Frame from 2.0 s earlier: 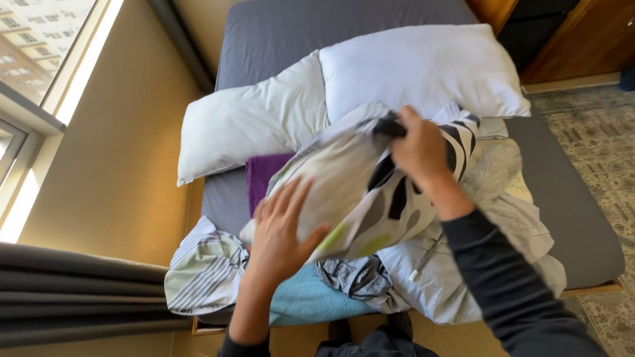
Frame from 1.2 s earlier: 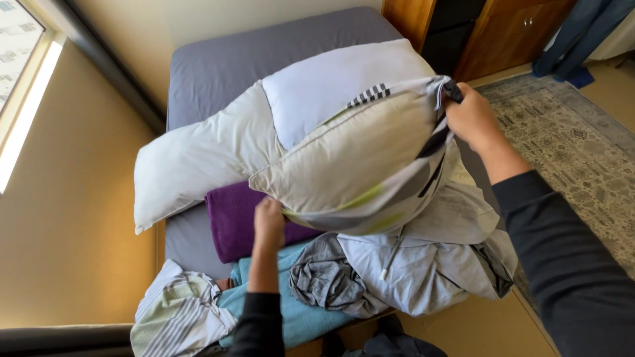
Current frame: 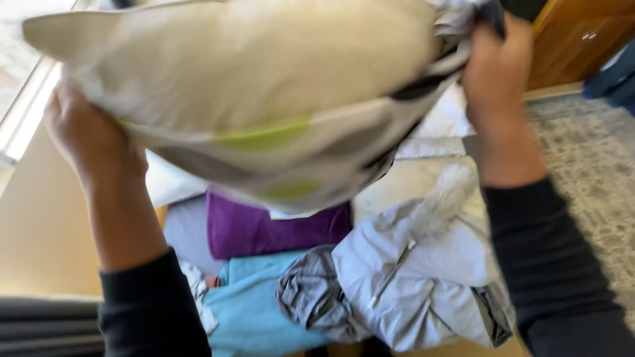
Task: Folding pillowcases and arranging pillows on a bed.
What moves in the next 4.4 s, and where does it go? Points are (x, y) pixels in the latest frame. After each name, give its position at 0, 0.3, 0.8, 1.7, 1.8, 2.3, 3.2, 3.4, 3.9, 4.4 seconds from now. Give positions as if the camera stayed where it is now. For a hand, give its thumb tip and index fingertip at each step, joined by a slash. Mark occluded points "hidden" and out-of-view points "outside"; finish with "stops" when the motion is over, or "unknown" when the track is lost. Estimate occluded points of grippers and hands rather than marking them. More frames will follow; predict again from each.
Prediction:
patterned pillowcase: (293, 159) (299, 198) (308, 207) (253, 268) (244, 268) (266, 243) (269, 238) (272, 241) (293, 230) (298, 196)
cream pillow: (258, 69) (251, 133) (256, 167) hidden hidden hidden hidden hidden hidden hidden
left hand: (78, 70)/(107, 51) (106, 97)/(127, 114) (269, 158)/(215, 114) unknown
right hand: (458, 41)/(454, 34) (431, 62)/(424, 64) (319, 117)/(304, 115) (336, 183)/(354, 193) (329, 174)/(348, 184) (343, 153)/(354, 168) (397, 179)/(392, 175) (405, 163)/(393, 162) (458, 117)/(452, 126) (392, 179)/(406, 182)

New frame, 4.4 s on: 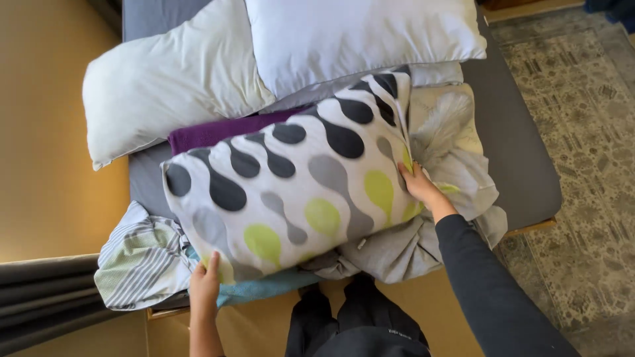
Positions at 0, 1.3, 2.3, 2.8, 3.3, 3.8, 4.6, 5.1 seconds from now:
patterned pillowcase: (293, 178) (338, 171) (378, 190) (400, 190) (422, 171) (410, 188) (384, 223) (382, 193)
cream pillow: hidden (241, 270) (325, 303) (380, 307) hidden hidden hidden hidden
left hand: (214, 253)/(218, 257) (274, 244)/(296, 243) (381, 281)/(384, 277) (404, 251)/(414, 228) (413, 200)/(411, 174) (350, 228)/(348, 201) unknown
right hand: (403, 158)/(416, 157) (424, 187)/(408, 180) (373, 313)/(377, 298) (443, 232)/(441, 221) (422, 275)/(420, 262) (429, 280)/(413, 260) (485, 92)/(499, 100) (436, 73)/(431, 89)

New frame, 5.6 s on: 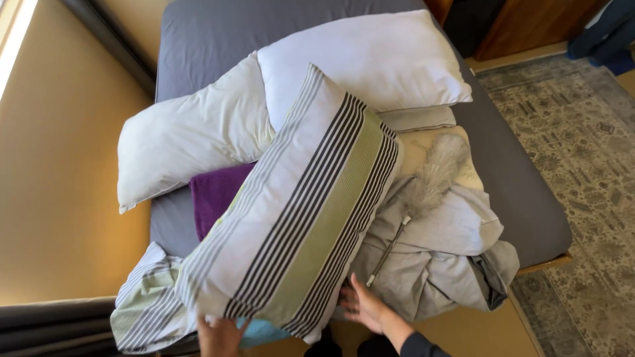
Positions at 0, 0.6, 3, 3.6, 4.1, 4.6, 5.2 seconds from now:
patterned pillowcase: (303, 208) (327, 197) (336, 268) (332, 241) (331, 240) (320, 211) (333, 202)
right hand: (353, 271)/(347, 278) (324, 327)/(317, 276) (521, 129)/(502, 151) (542, 140)/(554, 140) (499, 184)/(494, 178) (442, 241)/(444, 242) (370, 284)/(387, 263)

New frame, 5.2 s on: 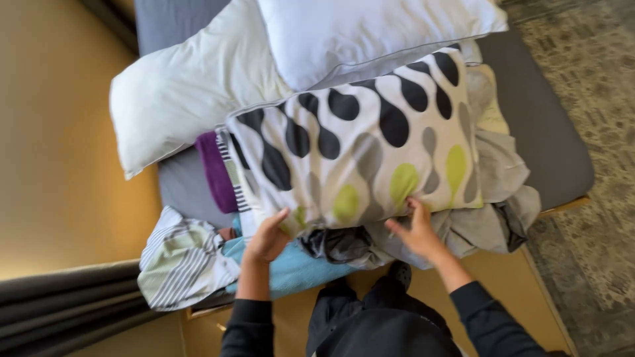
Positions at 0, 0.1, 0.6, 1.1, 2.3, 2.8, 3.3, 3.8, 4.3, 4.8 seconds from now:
patterned pillowcase: (352, 144) (355, 144) (336, 132) (373, 136) (426, 147) (327, 120) (330, 90) (355, 84) (370, 74) (357, 77)
cream pillow: hidden hidden (276, 189) (342, 187) outside (261, 142) (283, 139) (304, 152) hidden hidden
left hand: (280, 211)/(296, 207) (295, 206)/(318, 193) (413, 228)/(399, 106) (390, 277)/(403, 198) outside (384, 41)/outside (392, 44)/(416, 4) (487, 85)/(463, 58) (329, 123)/(290, 97) (324, 121)/(316, 111)
right hand: (391, 220)/(405, 201) (373, 221)/(403, 190) (401, 277)/(445, 173) (510, 126)/(498, 108) (574, 16)/outside (396, 173)/(392, 160) (419, 25)/outside (421, 38)/outside (419, 32)/(414, 12) (331, 71)/(330, 44)

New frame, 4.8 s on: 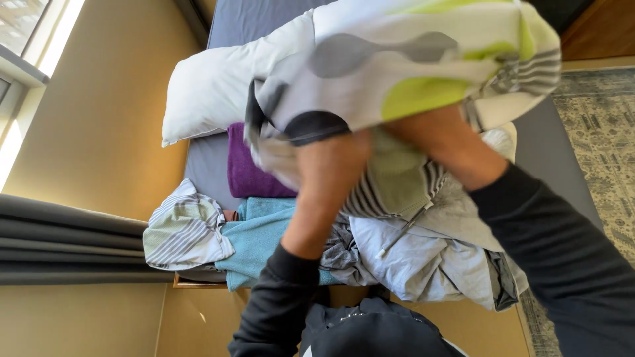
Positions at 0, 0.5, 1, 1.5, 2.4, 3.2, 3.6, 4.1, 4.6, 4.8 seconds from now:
patterned pillowcase: (392, 99) (393, 98) (390, 99) (368, 80) (344, 125) (409, 126) (420, 121) (429, 113) (406, 114) (403, 113)
left hand: (356, 126)/(352, 118) (339, 122)/(323, 99) (311, 81)/(309, 71) outside (282, 168)/(249, 129) (341, 72)/(340, 108) (361, 87)/(335, 79) (357, 106)/(351, 104) (301, 94)/(303, 70) (339, 112)/(359, 94)
right hand: (372, 91)/(376, 70) (385, 113)/(405, 78) (477, 48)/(485, 56) outside/(545, 28) (308, 130)/(309, 77) (346, 69)/(340, 34) (368, 59)/(370, 52) (321, 100)/(326, 104) (365, 113)/(354, 109) (356, 144)/(353, 134)

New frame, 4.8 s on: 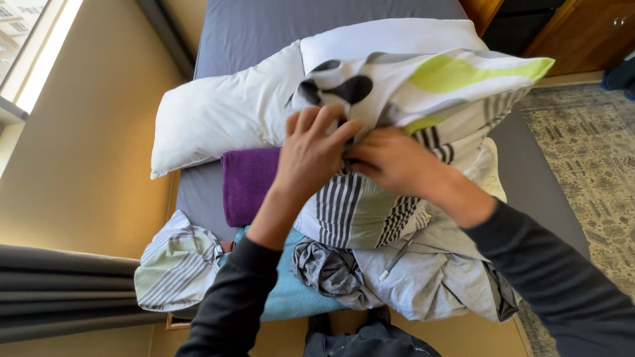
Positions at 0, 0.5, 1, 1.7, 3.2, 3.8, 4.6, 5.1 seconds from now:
patterned pillowcase: (397, 139) (361, 134) (366, 125) (393, 154) (366, 136) (378, 135) (349, 152) (348, 149)
left hand: (337, 140)/(356, 123) (344, 124)/(334, 121) (387, 148)/(369, 152) (371, 197)/(361, 171) (267, 113)/(236, 122) (245, 70)/(262, 57) (284, 183)/(301, 181) (276, 183)/(278, 172)
right hand: (354, 170)/(350, 160) (406, 132)/(418, 85) (424, 86)/(431, 89) (449, 177)/(464, 169) (302, 151)/(290, 143) (301, 147)/(303, 142) (324, 174)/(314, 166) (344, 172)/(328, 159)

